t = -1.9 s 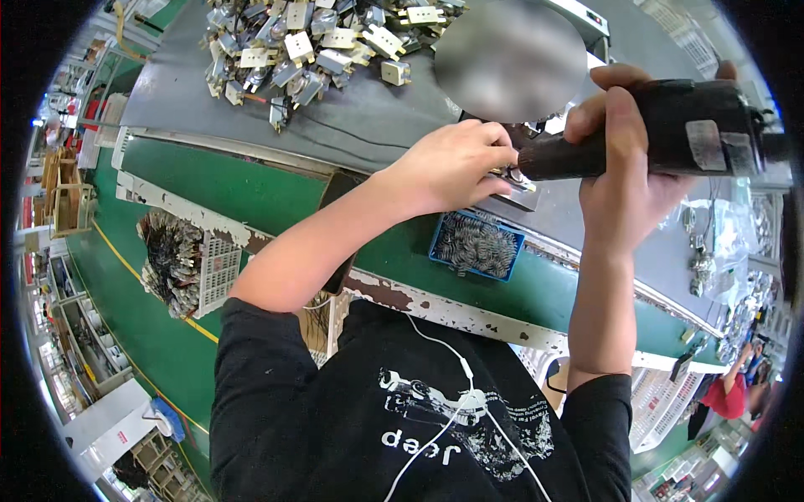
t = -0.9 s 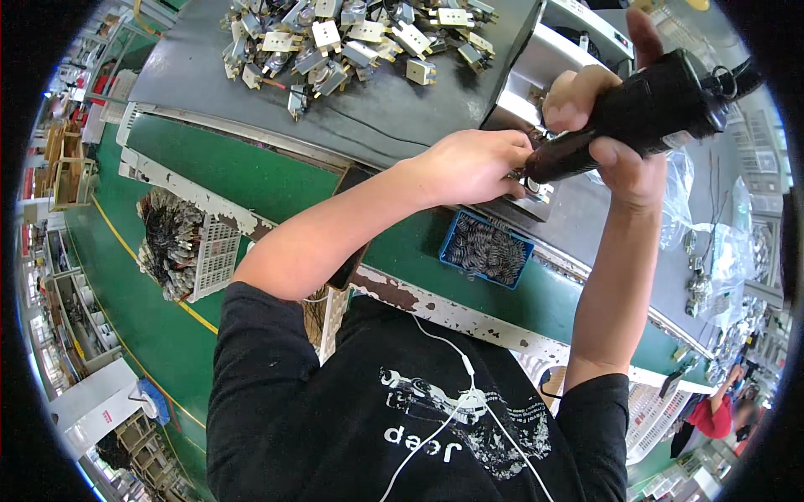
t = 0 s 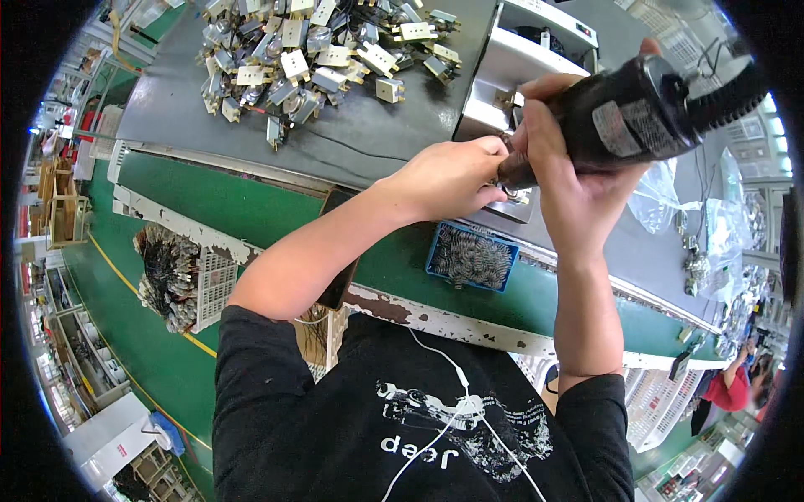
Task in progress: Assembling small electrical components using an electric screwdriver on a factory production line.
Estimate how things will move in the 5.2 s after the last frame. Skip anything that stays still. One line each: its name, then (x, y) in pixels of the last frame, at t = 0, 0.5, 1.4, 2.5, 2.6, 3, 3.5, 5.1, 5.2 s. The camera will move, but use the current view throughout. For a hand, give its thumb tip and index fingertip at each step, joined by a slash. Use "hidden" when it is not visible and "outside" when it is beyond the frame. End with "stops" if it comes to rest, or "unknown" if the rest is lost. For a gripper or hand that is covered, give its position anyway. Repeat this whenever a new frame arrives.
black electric screwdriver: (603, 123) (647, 98) stops
metal thermostat with capillary wire: (511, 190) (497, 178) (497, 183) (496, 182) (495, 183) (495, 182) (496, 184) (501, 194) (502, 195)
left hand: (498, 197)/(497, 172) (465, 180)/(484, 154) (462, 194)/(480, 166) (459, 200)/(474, 173) (461, 197)/(476, 171) (462, 197)/(475, 170) (465, 199)/(481, 171) (477, 207)/(495, 177) (481, 208)/(498, 178)
right hand: (531, 109)/(629, 47) (634, 154)/(677, 143) (534, 209)/(534, 200) (634, 207)/(634, 200) (632, 206)/(632, 199) (512, 249)/(504, 224) (639, 189)/(649, 192) (519, 203)/(522, 167) (514, 208)/(519, 167)

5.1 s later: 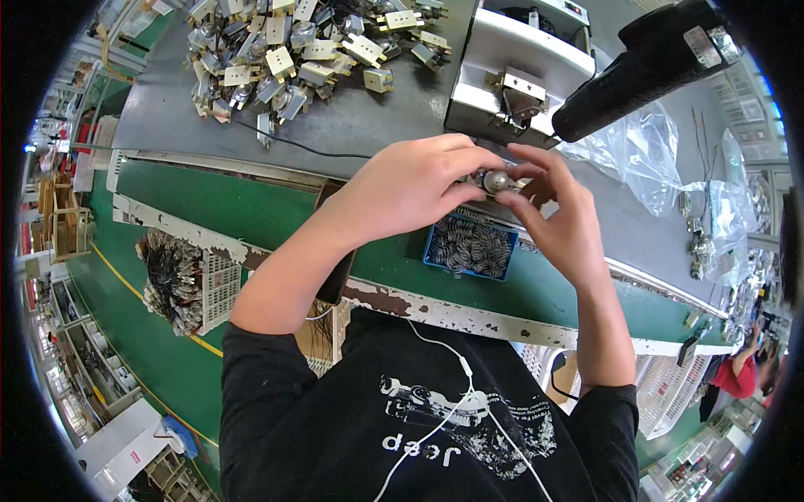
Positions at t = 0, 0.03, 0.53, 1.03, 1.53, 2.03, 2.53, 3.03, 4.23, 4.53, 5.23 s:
black electric screwdriver: (643, 72) (643, 72) (643, 72) (640, 81) (644, 93) (620, 128) (617, 132) (608, 131) (598, 96) (593, 94) (602, 104)
metal thermostat with capillary wire: (498, 182) (499, 182) (506, 182) (513, 169) stops
left hand: (473, 196)/(491, 164) (477, 196)/(494, 165) (487, 198)/(502, 165) (501, 177)/(509, 155) (499, 182)/(504, 164) (501, 184)/(506, 163) (506, 185)/(503, 164) (506, 184)/(501, 167) (503, 181)/(494, 162) stops
right hand: (516, 190)/(519, 153) (512, 195)/(516, 154) (510, 197)/(516, 155) (632, 57)/(665, 26) (750, 153)/(651, 38) (630, 90)/(630, 34) (608, 89)/(684, 54) (603, 96)/(689, 49) (562, 66)/(634, 8) (570, 81)/outside (564, 70)/(636, 17)

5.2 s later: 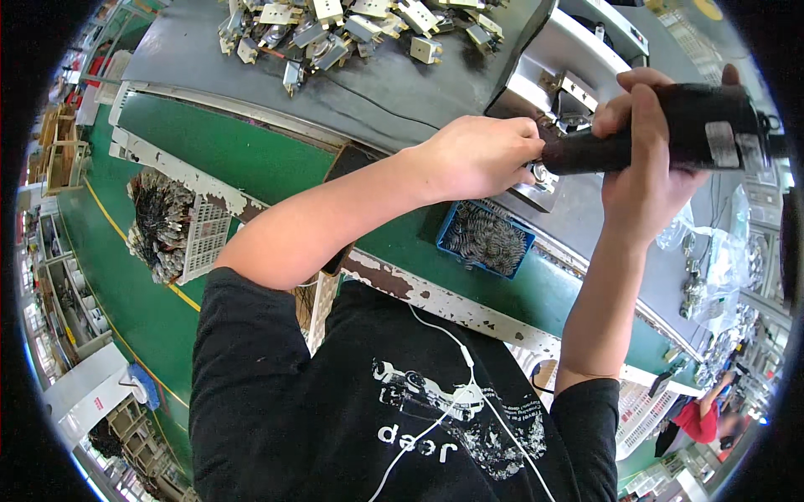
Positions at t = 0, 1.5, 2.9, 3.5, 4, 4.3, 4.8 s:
black electric screwdriver: (660, 132) (699, 133) (676, 76) (675, 73) (679, 79) (684, 84) (681, 75)
left hand: (529, 181)/(521, 161) (526, 184)/(537, 166) stops
right hand: (632, 89)/(701, 64) (719, 86)/(717, 77) (657, 18)/(717, 52) (679, 35)/(666, 5) (667, 40)/(668, 26) (668, 34)/(720, 61) (660, 24)/(713, 55)

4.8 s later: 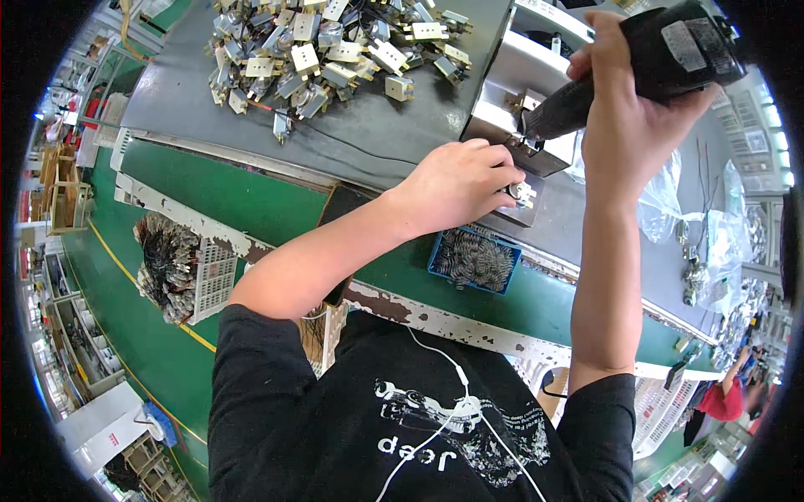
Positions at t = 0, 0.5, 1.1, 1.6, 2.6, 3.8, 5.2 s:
black electric screwdriver: (632, 70) (631, 86) (652, 159) (648, 158) (633, 146) (645, 105) (645, 105)
metal thermostat with capillary wire: (519, 192) (519, 193) (520, 192) (521, 192) (518, 192) (205, 272) hidden
left hand: (507, 203)/(515, 182) (506, 202)/(514, 183) (509, 204)/(515, 180) (508, 203)/(515, 180) (505, 201)/(515, 180) (212, 274)/(201, 264) (410, 133)/(412, 102)
right hand: (599, 25)/(660, 39) (604, 39)/(627, 37) (624, 119)/(668, 104) (609, 116)/(664, 97) (580, 114)/(656, 70) (687, 136)/(736, 120) (504, 185)/(499, 120)

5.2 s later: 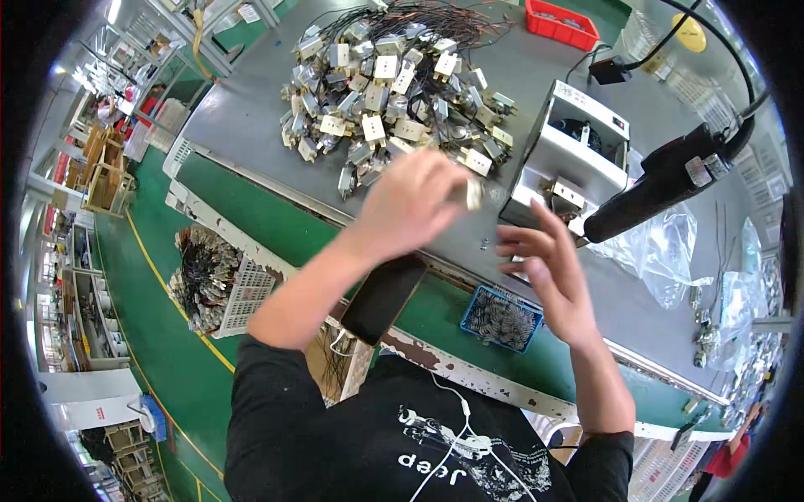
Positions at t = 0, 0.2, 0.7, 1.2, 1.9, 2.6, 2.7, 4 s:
black electric screwdriver: (660, 184) (660, 184) (660, 184) (660, 184) (660, 184) (660, 184) (660, 184) (659, 245)
metal thermostat with capillary wire: (471, 193) (504, 261) (622, 290) (590, 289) (538, 256) (540, 259) (542, 261) (548, 264)
left hand: (459, 208)/(465, 182) (490, 277)/(501, 245) (500, 228)/(512, 215) (441, 218)/(467, 205) (488, 251)/(488, 240) (502, 260)/(510, 250) (510, 264)/(519, 252) (533, 272)/(543, 260)
right hand: (533, 260)/(534, 204) (508, 218)/(481, 192) (631, 315)/(624, 278) (573, 307)/(582, 268) (544, 277)/(546, 249) (551, 275)/(548, 251) (552, 275)/(550, 253) (640, 217)/(701, 178)

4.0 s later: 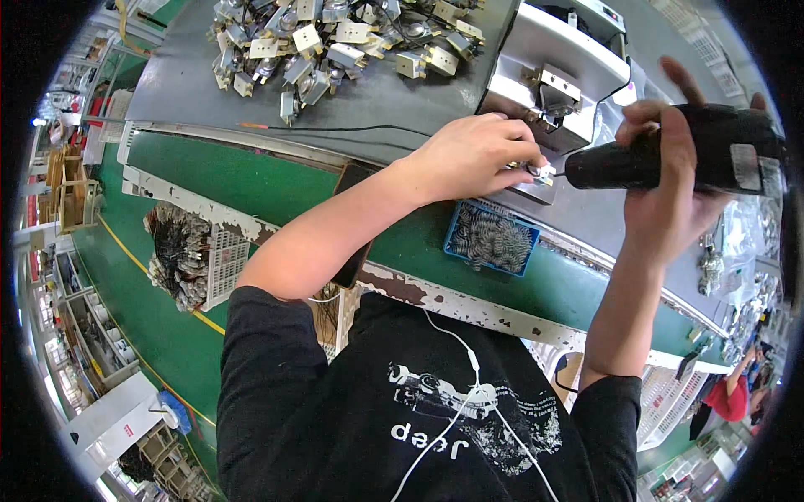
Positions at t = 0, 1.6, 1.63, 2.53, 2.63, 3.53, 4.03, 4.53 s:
black electric screwdriver: (672, 154) (661, 150) (663, 150) (713, 189) (707, 193) (638, 108) (639, 118) (682, 143)
left hand: (524, 181)/(534, 166) (522, 183)/(535, 169) (522, 183)/(535, 169) (574, 40)/(581, 25) (563, 119)/(570, 97) (528, 182)/(527, 156) (529, 182)/(527, 158) (526, 171)/(536, 147)
right hand: (662, 110)/(726, 82) (620, 143)/(612, 112) (622, 141)/(611, 108) unknown

